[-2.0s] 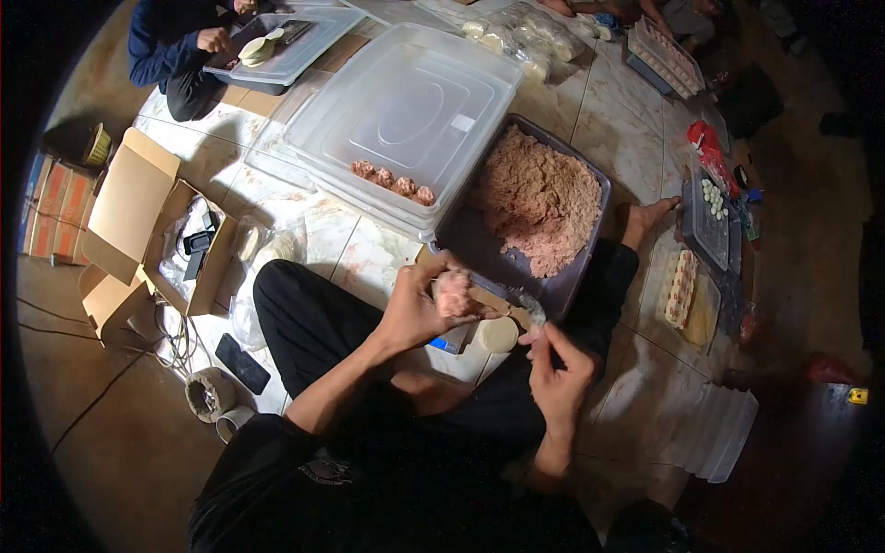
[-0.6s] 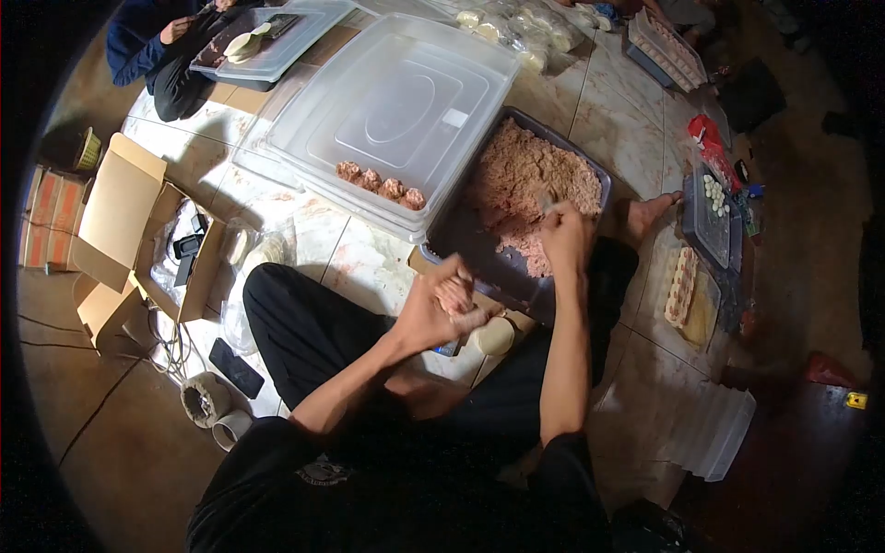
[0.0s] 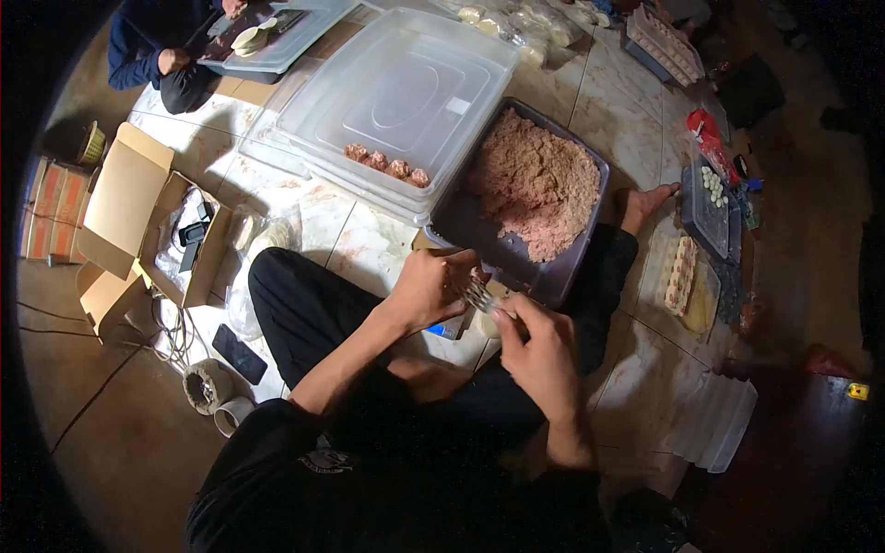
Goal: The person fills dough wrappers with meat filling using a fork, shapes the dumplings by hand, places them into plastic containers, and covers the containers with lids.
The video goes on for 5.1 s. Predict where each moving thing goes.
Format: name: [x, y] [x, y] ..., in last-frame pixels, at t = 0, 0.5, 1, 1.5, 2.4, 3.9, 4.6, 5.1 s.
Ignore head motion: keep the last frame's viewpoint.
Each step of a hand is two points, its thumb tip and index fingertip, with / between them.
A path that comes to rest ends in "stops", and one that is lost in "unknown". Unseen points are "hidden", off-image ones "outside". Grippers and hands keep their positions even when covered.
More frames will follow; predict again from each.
metal fork with blue handle: [489, 303] [504, 292] [556, 209] [501, 284] [509, 278] [561, 250] [502, 213] [532, 230]
meat-filled dumpling: [466, 282] [464, 278] [463, 275] [464, 275] [461, 265] [445, 305] stops
meat-filled dumpling: hidden hidden hidden hidden hidden [431, 266] [411, 251] [396, 248]
left hand: [474, 292]/[468, 277] [466, 291]/[464, 268] [485, 291]/[468, 271] [473, 300]/[474, 279] [477, 279]/[466, 266] [445, 257]/[459, 264] [416, 243]/[424, 237] [418, 231]/[415, 235]
right hand: [501, 314]/[508, 310] [516, 308]/[522, 296] [552, 202]/[556, 201] [513, 297]/[521, 293] [526, 293]/[531, 293] [558, 261]/[559, 268] [507, 222]/[510, 232] [537, 245]/[535, 250]

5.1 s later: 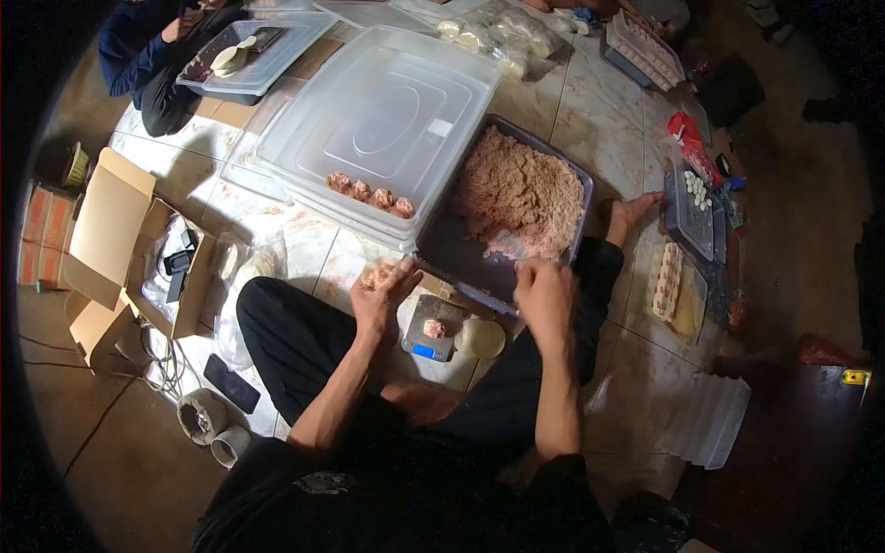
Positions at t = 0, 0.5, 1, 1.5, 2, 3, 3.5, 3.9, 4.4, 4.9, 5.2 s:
metal fork with blue handle: [519, 254] [465, 256] [446, 311] [500, 275] [455, 243] [459, 267] [458, 260] [457, 255] [457, 251] [471, 295] [473, 310]
meat-filled dumpling: [383, 278] [388, 282] [411, 295] [404, 291] [393, 289] [437, 315] [394, 308] [385, 309] [396, 314] [422, 289] [444, 294]
left hand: [405, 261]/[401, 264] [363, 264]/[388, 260] [370, 267]/[419, 272] [383, 265]/[423, 272] [371, 272]/[405, 270] [449, 339]/[449, 317] [415, 324]/[397, 292] [411, 310]/[399, 306] [420, 319]/[410, 309] [433, 305]/[423, 280] [461, 317]/[453, 277]
right hand: [524, 269]/[523, 273] [472, 263]/[480, 272] [453, 316]/[460, 324] [507, 282]/[512, 294] [463, 249]/[469, 253] [464, 284]/[478, 306] [463, 268]/[464, 260] [466, 243]/[473, 235] [458, 249]/[463, 248] [478, 299]/[491, 308] [485, 313]/[498, 321]

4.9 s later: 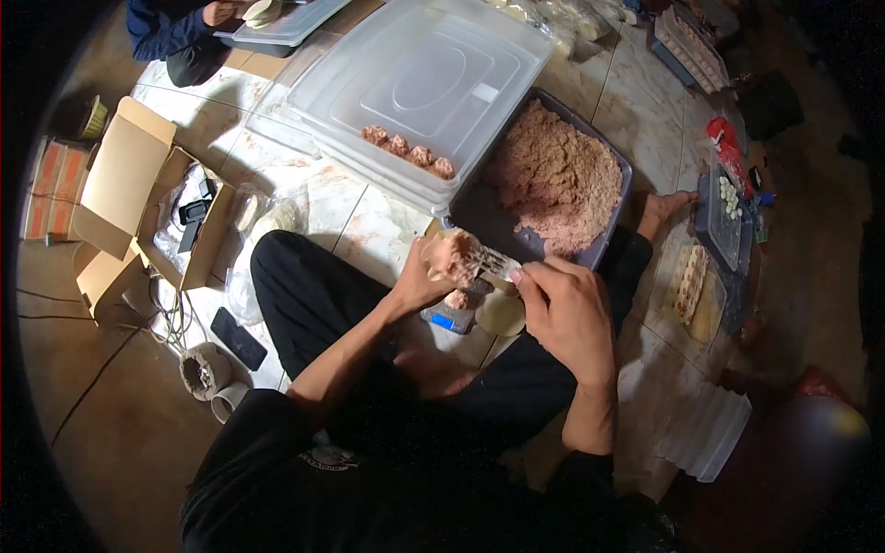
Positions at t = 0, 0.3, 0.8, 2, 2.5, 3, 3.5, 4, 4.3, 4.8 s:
metal fork with blue handle: [507, 268] [509, 284] [525, 307] [552, 329] [535, 347] [602, 320] [519, 311] [543, 309] [569, 310] [582, 277]
meat-filled dumpling: [451, 257] [476, 264] [504, 261] [490, 279] [510, 291] [483, 272] [492, 288] [496, 284] [486, 285] [481, 267]
left hand: [460, 274]/[452, 247] [491, 290]/[487, 248] [524, 280]/[510, 247] [537, 314]/[520, 280] [549, 331]/[518, 295] [520, 300]/[493, 273] [505, 294]/[486, 279] [504, 292]/[499, 277] [520, 300]/[502, 281] [508, 289]/[488, 277]
right hand: [515, 273]/[527, 284] [523, 289]/[534, 299] [530, 297]/[517, 291] [552, 338]/[544, 326] [532, 340]/[527, 336] [604, 332]/[607, 326] [529, 321]/[534, 331] [555, 327]/[558, 333] [579, 326]/[579, 334] [586, 279]/[585, 283]

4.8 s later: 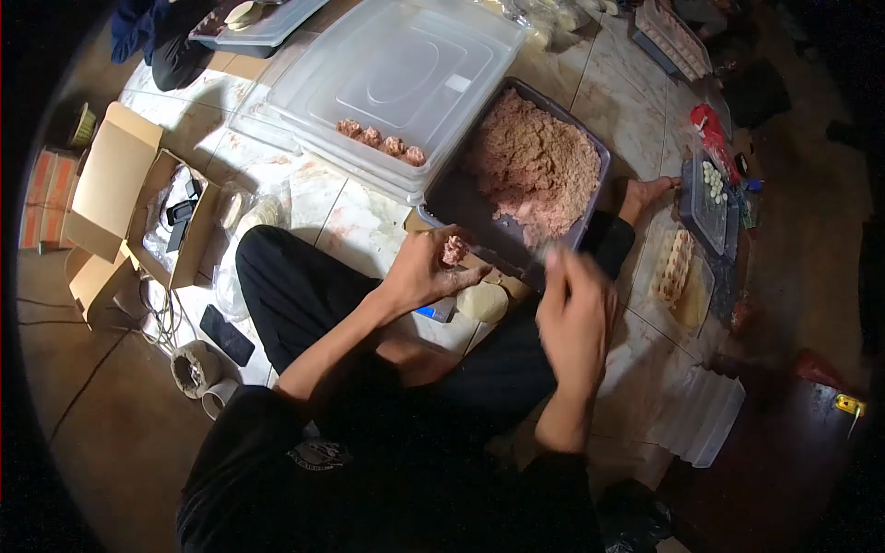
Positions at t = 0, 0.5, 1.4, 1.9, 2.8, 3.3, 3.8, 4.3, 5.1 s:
metal fork with blue handle: [550, 253] [517, 253] [579, 264] [521, 241] [521, 241] [521, 241] [519, 236] [516, 232] hidden
meat-filled dumpling: hidden hidden [437, 285] [431, 285] [363, 173] [332, 120] stops
meat-filled dumpling: [454, 250] [460, 256] [443, 248] [375, 253] [415, 260] [378, 209] [343, 159] [311, 113] [311, 113]
left hand: [481, 271]/[462, 260] [483, 272]/[468, 270] [462, 267]/[461, 252] [424, 256]/[395, 264] [434, 299]/[437, 261] [384, 221]/[382, 231] [377, 222]/[376, 233] [473, 318]/[473, 315] [387, 238]/[410, 236]
right hand: [555, 255]/[555, 260] [535, 273]/[540, 272] [590, 274]/[591, 275] [437, 300]/[435, 267] [276, 118]/[326, 115] [425, 299]/[422, 284] [274, 109]/[303, 101] [518, 209]/[536, 209] [491, 203]/[498, 200]

